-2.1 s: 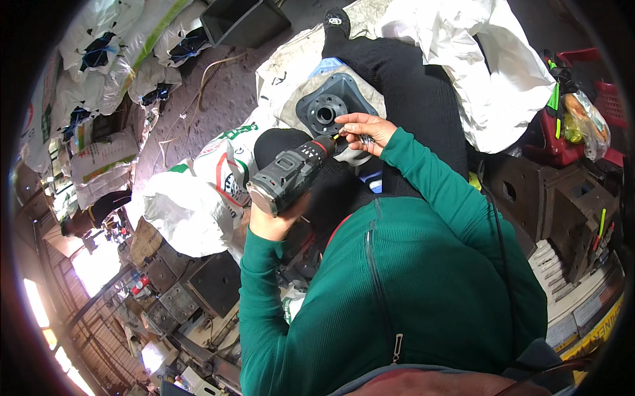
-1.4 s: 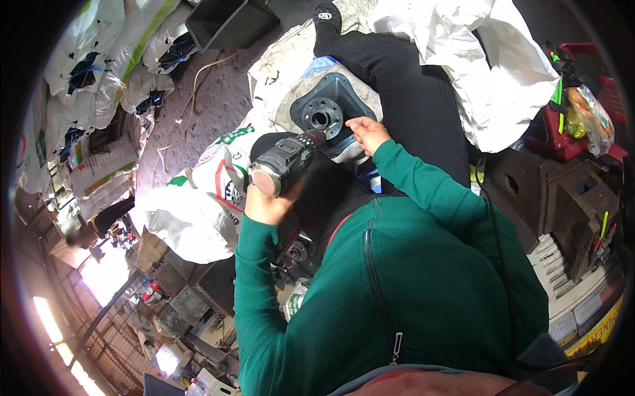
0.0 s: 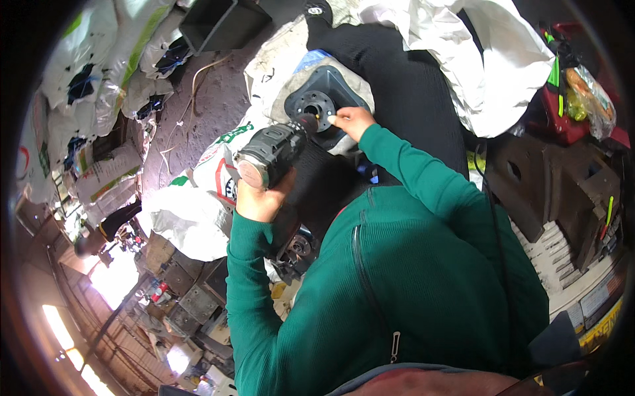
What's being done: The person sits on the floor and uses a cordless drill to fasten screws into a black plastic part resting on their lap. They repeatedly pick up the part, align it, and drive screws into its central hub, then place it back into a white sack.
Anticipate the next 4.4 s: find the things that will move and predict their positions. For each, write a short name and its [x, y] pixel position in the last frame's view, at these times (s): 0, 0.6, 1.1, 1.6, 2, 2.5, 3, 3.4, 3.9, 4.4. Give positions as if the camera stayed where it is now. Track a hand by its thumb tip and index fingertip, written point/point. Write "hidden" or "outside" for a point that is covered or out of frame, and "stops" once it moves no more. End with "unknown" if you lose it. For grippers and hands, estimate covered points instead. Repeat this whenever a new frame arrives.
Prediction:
grey cordless drill: [273, 153] [293, 191] [286, 190] [290, 187] [276, 185] [267, 169] [270, 119] [270, 111] [270, 105] [283, 104]
left hand: [289, 173]/[282, 156] [314, 204]/[306, 182] [304, 207]/[297, 184] [307, 205]/[301, 181] [296, 202]/[287, 183] [287, 191]/[278, 167] [275, 153]/[271, 132] [270, 150]/[268, 132] [274, 145]/[268, 128] [281, 149]/[277, 133]
right hand: [327, 120]/[336, 123] [344, 107]/[333, 142] [341, 108]/[327, 139] [339, 111]/[326, 140] [334, 125]/[331, 132] [339, 114]/[333, 120] [328, 110]/[331, 108] [325, 113]/[328, 113] [325, 114]/[328, 114] [325, 116]/[326, 119]

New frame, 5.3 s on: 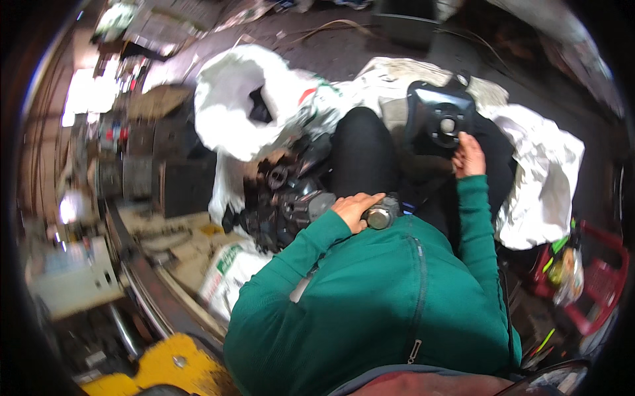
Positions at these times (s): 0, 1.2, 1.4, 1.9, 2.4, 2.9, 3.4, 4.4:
black plastic horn: hidden [280, 100] [284, 112] [256, 112] [351, 84] [408, 130] [413, 134] [396, 128]
left hand: [363, 225]/[383, 194] [276, 102]/[273, 101] [269, 116]/[272, 119] [234, 122]/[232, 126] [306, 72]/[301, 54] [433, 161]/[444, 153] [395, 162]/[388, 134] [387, 163]/[376, 146]
right hand: [461, 134]/[460, 138] [528, 136]/[523, 123] [564, 176]/[564, 163] [615, 189]/[617, 176] unknown

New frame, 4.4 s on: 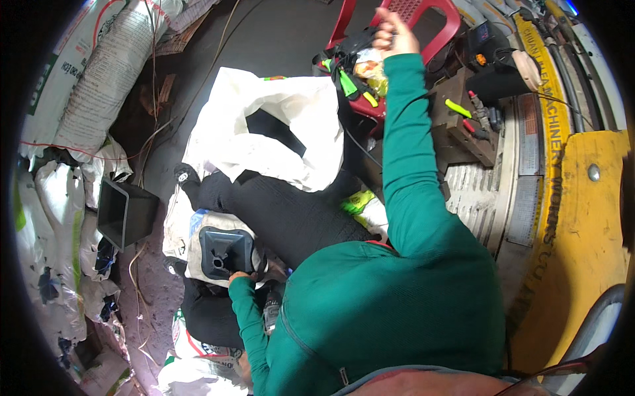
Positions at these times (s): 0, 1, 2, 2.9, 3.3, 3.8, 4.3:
black plastic horn: [225, 253] [228, 250] [227, 247] [221, 266] [219, 263] stops
round perforated flange: hidden hidden hidden [251, 93] [208, 308] [214, 268] [215, 265]
left hand: [255, 273]/[240, 279] [254, 269]/[239, 267] [255, 270]/[241, 266] [228, 280]/[223, 273] [215, 298]/[214, 292] [218, 259]/[212, 262] [253, 325]/[241, 316]
right hand: [394, 12]/[379, 10] [285, 132]/[289, 128] [283, 138]/[286, 133] [271, 64]/[269, 64] [222, 250]/[223, 255] [240, 231]/[232, 231] [233, 227]/[225, 242]

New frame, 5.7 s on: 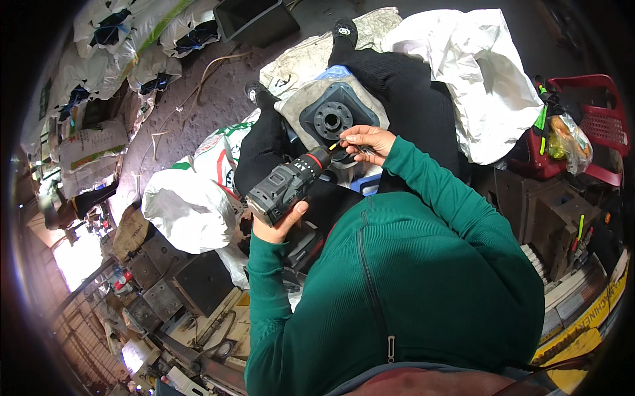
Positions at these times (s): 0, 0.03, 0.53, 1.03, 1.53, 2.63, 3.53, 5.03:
grey cordless drill: [286, 187] [286, 187] [285, 185] [274, 163] [280, 131] [285, 126] [290, 125] [309, 157]
black plastic horn: [337, 120] [337, 120] [337, 120] [337, 120] [336, 115] [338, 115] [335, 117] [341, 105]
handful of silver screws: [365, 149] [365, 149] [365, 147] [376, 140] hidden hidden hidden [351, 129]
left hand: [306, 206]/[296, 191] [306, 207]/[296, 193] [304, 205]/[294, 186] [295, 178]/[279, 164] [297, 151]/[281, 135] [294, 149]/[281, 131] [304, 148]/[292, 132] [322, 178]/[314, 150]
right hand: [351, 135]/[342, 136] [350, 136]/[342, 137] [346, 139]/[341, 140] [363, 120]/[355, 122] [339, 115]/[345, 115] [332, 111]/[339, 111] [336, 110]/[343, 111] [354, 102]/[330, 107]

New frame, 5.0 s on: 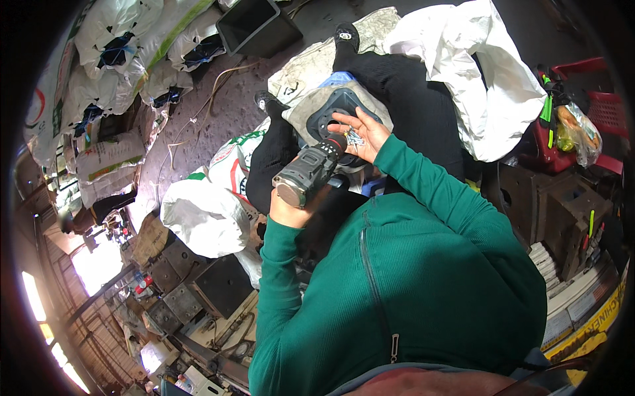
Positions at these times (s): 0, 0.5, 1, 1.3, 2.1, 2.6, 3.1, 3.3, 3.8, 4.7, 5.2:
grey cordless drill: [309, 171] [308, 171] [307, 175] [291, 150] [292, 147] [292, 149] [291, 144] [291, 145] [284, 171] [288, 180] [290, 179]
left hand: [325, 189]/[316, 162] [323, 190]/[312, 164] [317, 190]/[311, 161] [308, 169]/[294, 149] [305, 164]/[294, 144] [306, 166]/[295, 147] [307, 163]/[295, 143] [305, 162]/[293, 143] [299, 186]/[289, 172] [303, 196]/[290, 175] [306, 193]/[292, 177]
right hand: [355, 111]/[332, 118] [347, 123]/[334, 120] [350, 127]/[341, 122] [362, 119]/[358, 119] [342, 112]/[350, 120] [342, 111]/[339, 110] stops

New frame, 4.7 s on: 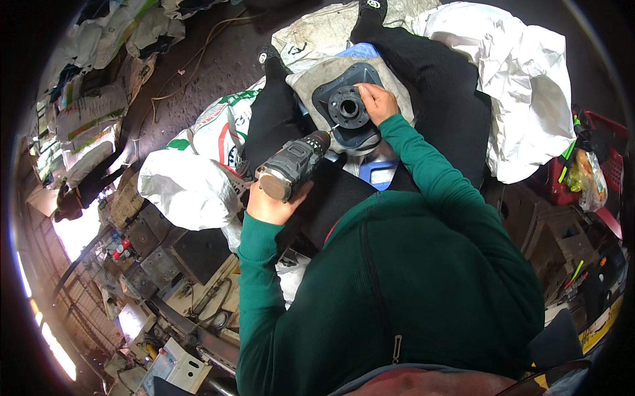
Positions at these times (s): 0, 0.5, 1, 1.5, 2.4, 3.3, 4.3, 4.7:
grey cordless drill: [292, 166] [294, 167] [301, 164] [310, 151] [305, 161] [307, 196] [320, 185] [320, 150]
left hand: [308, 188]/[294, 161] [312, 186]/[297, 163] [314, 186]/[302, 160] [318, 172]/[312, 150] [323, 183]/[313, 153] [325, 212]/[311, 181] [327, 197]/[326, 167] [332, 171]/[323, 143]
right hand: [363, 89]/[358, 87] [364, 92]/[358, 89] [362, 93]/[357, 90] [360, 93]/[355, 90] [364, 90]/[359, 87] [368, 119]/[362, 109] [376, 122]/[368, 115] [386, 101]/[378, 94]

